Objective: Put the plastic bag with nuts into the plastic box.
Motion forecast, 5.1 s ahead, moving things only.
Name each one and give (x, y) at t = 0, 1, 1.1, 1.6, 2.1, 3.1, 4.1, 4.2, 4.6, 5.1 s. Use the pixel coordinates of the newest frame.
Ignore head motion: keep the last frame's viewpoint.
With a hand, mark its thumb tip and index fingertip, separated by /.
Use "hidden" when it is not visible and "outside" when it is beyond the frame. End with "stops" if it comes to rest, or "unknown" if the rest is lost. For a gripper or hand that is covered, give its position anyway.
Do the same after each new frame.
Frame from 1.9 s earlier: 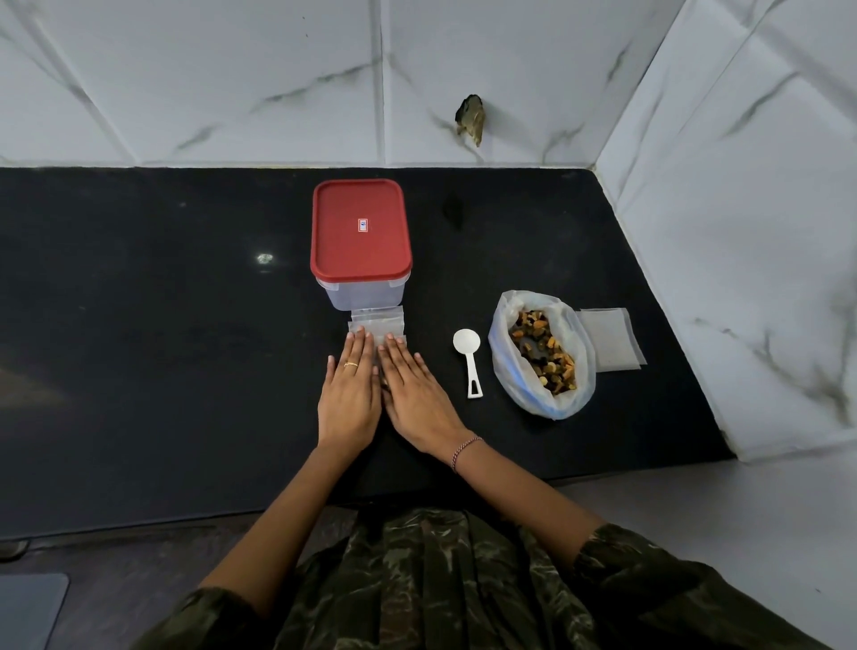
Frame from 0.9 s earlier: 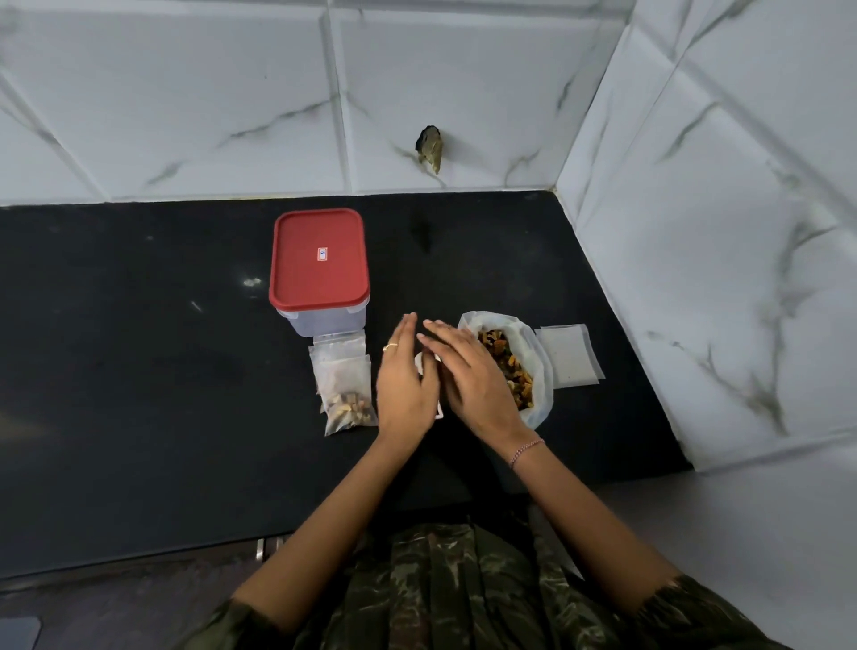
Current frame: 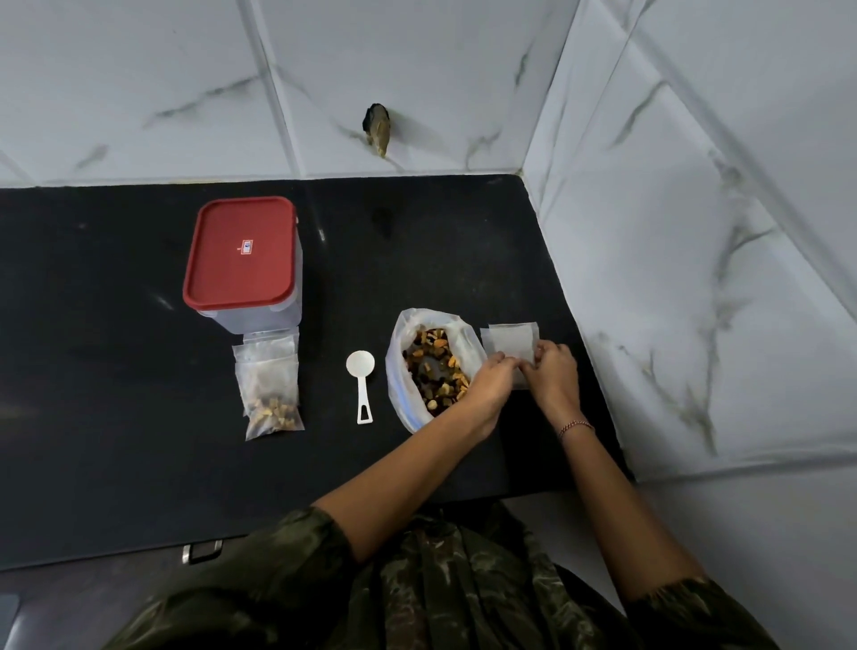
small clear zip bag: (512, 346) (450, 326) (441, 324) (406, 301) (388, 319) (364, 342) (322, 362) (325, 361) (357, 372) (393, 383)
white measuring spoon: (362, 381) (362, 381) (362, 381) (362, 381) (362, 381) (362, 381) (363, 376) (370, 359) (448, 353) (448, 405)
left hand: (518, 365)/(516, 358) (414, 304)/(418, 301) (406, 305)/(408, 301) (401, 323)/(384, 280) (403, 337)/(377, 284) (389, 361)/(372, 304) (361, 369)/(335, 342) (365, 370)/(339, 341) (393, 385)/(368, 350) (420, 397)/(396, 362)
right hand: (522, 360)/(535, 346) (488, 298)/(482, 290) (476, 297)/(473, 289) (426, 307)/(427, 301) (408, 307)/(402, 322) (367, 352)/(382, 353) (355, 368)/(376, 374) (365, 361)/(379, 368) (457, 361)/(458, 351) (462, 423)/(457, 408)

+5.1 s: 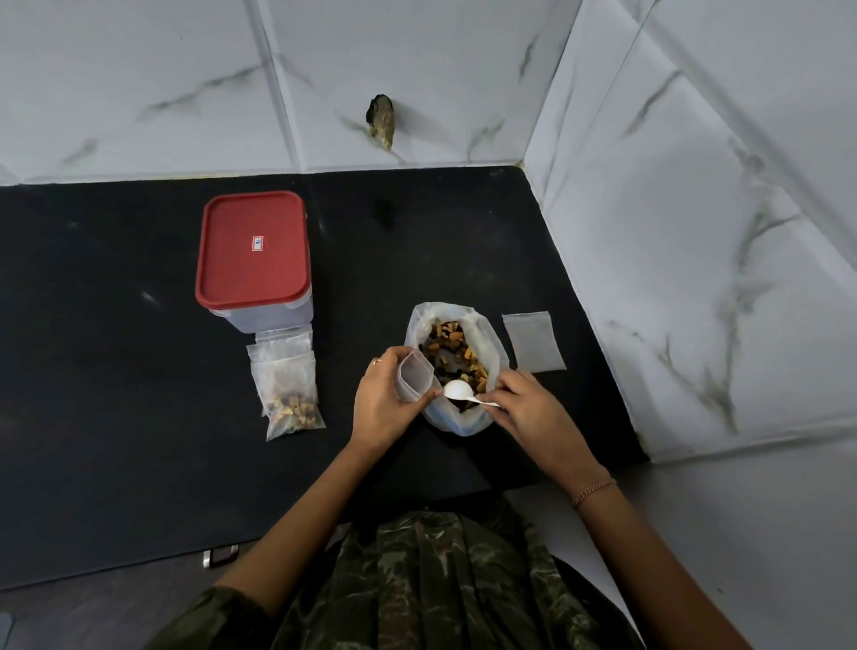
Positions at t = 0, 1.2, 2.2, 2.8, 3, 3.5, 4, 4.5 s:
small clear zip bag: (414, 377) (410, 385) (415, 385) (416, 385) (417, 384) (414, 382) (394, 356) (397, 353)
white measuring spoon: (471, 397) (463, 349) (462, 334) (462, 345) (462, 355) (476, 362) (484, 346) (430, 346)
left hand: (442, 390)/(416, 356) (436, 399)/(414, 370) (438, 396)/(415, 368) (440, 395)/(415, 368) (440, 396)/(415, 368) (440, 396)/(413, 364) (428, 372)/(389, 331) (424, 362)/(395, 330)
right hand: (486, 414)/(480, 399) (471, 365)/(466, 355) (469, 343)/(463, 329) (470, 345)/(463, 338) (471, 354)/(464, 347) (482, 358)/(482, 357) (493, 341)/(494, 343) (440, 338)/(441, 334)

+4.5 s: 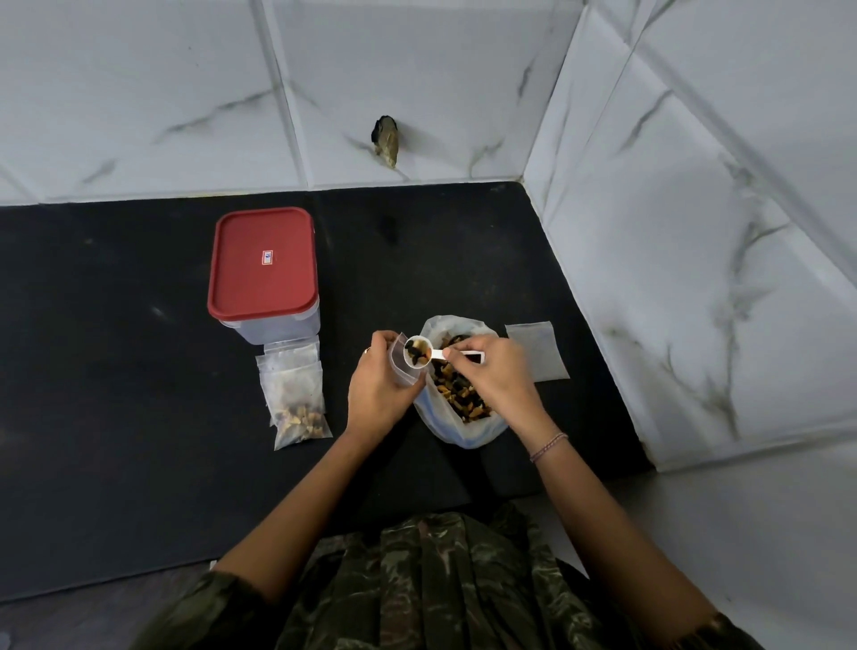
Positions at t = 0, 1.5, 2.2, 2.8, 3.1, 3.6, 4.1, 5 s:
small clear zip bag: (403, 362) (410, 384) (418, 393) (417, 390) (408, 384) (404, 375) (407, 371) (410, 370)
white measuring spoon: (435, 354) (462, 371) (469, 389) (468, 391) (482, 383) (472, 363) (431, 365) (431, 362)
left hand: (429, 371)/(400, 340) (429, 395)/(410, 364) (434, 409)/(416, 375) (438, 407)/(414, 369) (435, 401)/(404, 361) (432, 386)/(402, 353) (433, 377)/(406, 352) (437, 376)/(410, 350)
right hand: (445, 347)/(445, 343) (467, 371)/(462, 365) (477, 381)/(478, 379) (475, 381)/(477, 384) (492, 377)/(492, 389) (486, 363)/(480, 374) (441, 363)/(438, 356) (448, 374)/(440, 358)

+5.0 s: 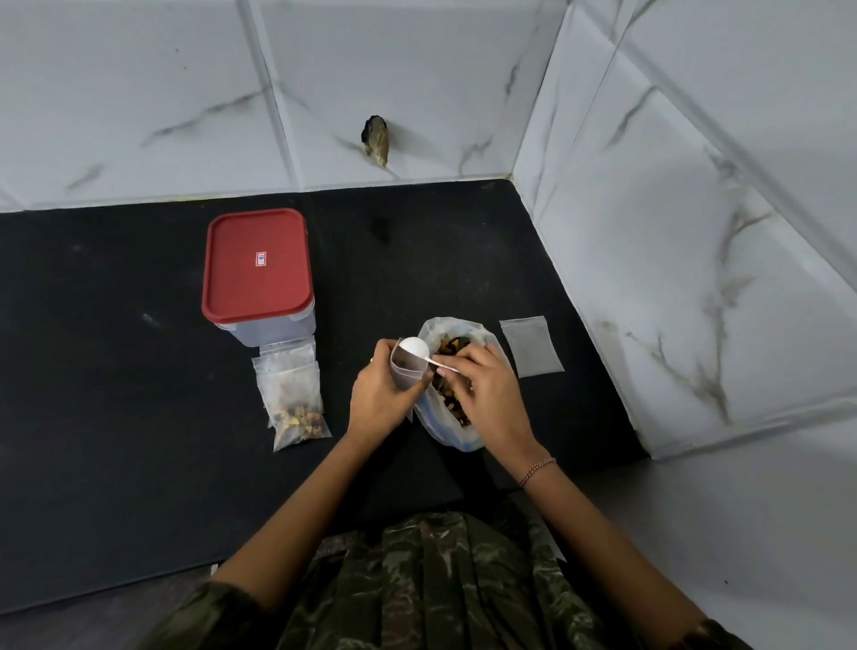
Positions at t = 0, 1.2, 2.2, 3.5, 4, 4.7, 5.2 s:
small clear zip bag: (407, 367) (407, 374) (406, 375) (420, 400) (429, 402) (426, 388) (413, 391)
white measuring spoon: (428, 358) (426, 379) (467, 360) (469, 388) (472, 399) (480, 394) (487, 387)
left hand: (434, 372)/(407, 348) (432, 385)/(410, 357) (431, 390)/(409, 359) (444, 415)/(417, 386) (450, 412)/(423, 391) (454, 406)/(424, 380) (444, 404)/(417, 378)
right hand: (445, 369)/(437, 354) (447, 403)/(436, 370) (488, 366)/(473, 353) (477, 375)/(469, 375) (479, 388)/(472, 402) (489, 384)/(491, 399) (501, 379)/(497, 394)

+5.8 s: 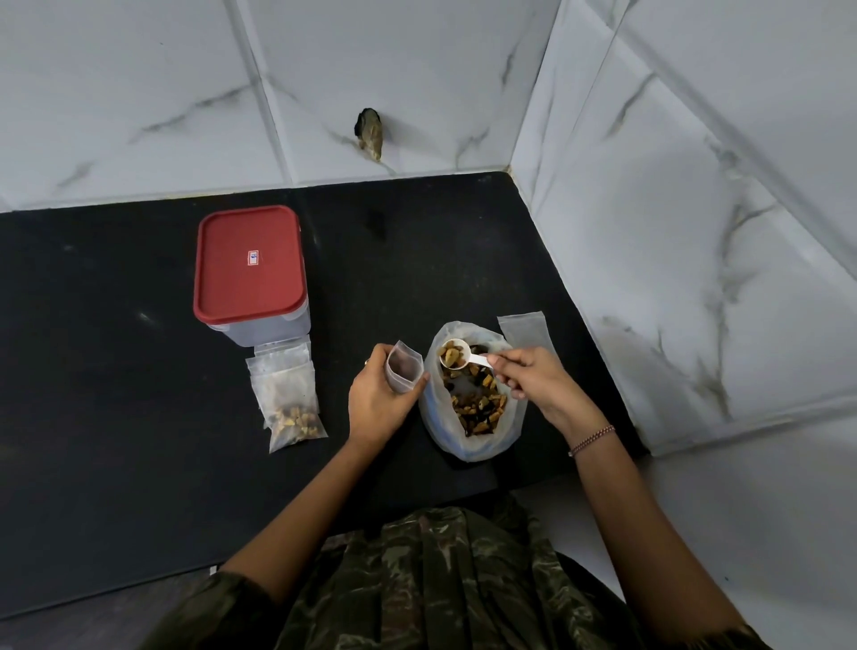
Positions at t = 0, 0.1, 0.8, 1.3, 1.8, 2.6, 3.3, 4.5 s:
small clear zip bag: (404, 367) (404, 367) (401, 358) (400, 351) (398, 354) (375, 353) (347, 355) (369, 351)
white measuring spoon: (471, 358) (464, 353) (416, 354) (426, 343) (416, 349) (419, 328) (385, 364) (379, 374)
left hand: (428, 374)/(405, 355) (428, 372)/(405, 356) (425, 361)/(402, 346) (427, 358)/(404, 342) (424, 358)/(398, 336) (399, 359)/(372, 344) (373, 355)/(341, 341) (380, 342)/(367, 338)
right hand: (488, 359)/(480, 358) (480, 357)/(471, 356) (434, 373)/(423, 346) (446, 354)/(435, 354) (440, 364)/(427, 341) (423, 349)/(423, 343) (402, 369)/(394, 369) (396, 338)/(385, 325)

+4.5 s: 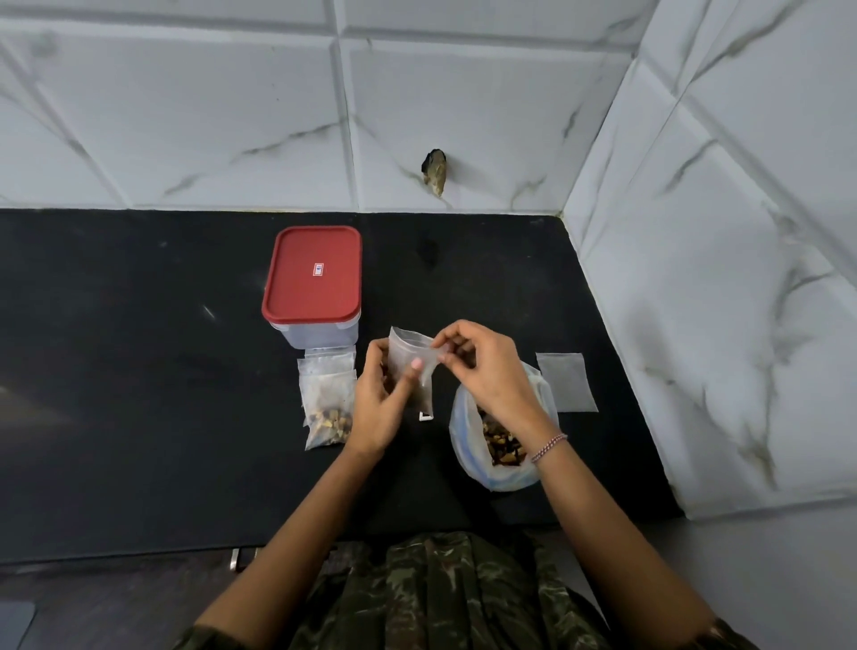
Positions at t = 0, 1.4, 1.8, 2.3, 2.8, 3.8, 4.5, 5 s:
small clear zip bag: (414, 365) (424, 368) (408, 376) (397, 399) (381, 411) (333, 412) (329, 401) (330, 398)
left hand: (426, 357)/(413, 353) (407, 350)/(409, 358) (403, 361)/(404, 367) (393, 379)/(399, 391) (367, 387)/(377, 387) (319, 387)/(315, 388) (317, 418)/(314, 382) (318, 410)/(317, 375)
right hand: (440, 356)/(431, 343) (415, 353)/(438, 333) (408, 357)/(432, 347) (410, 382)/(427, 373) (406, 379)/(394, 394) (354, 378)/(355, 384) (328, 431)/(335, 402) (329, 420)/(332, 391)

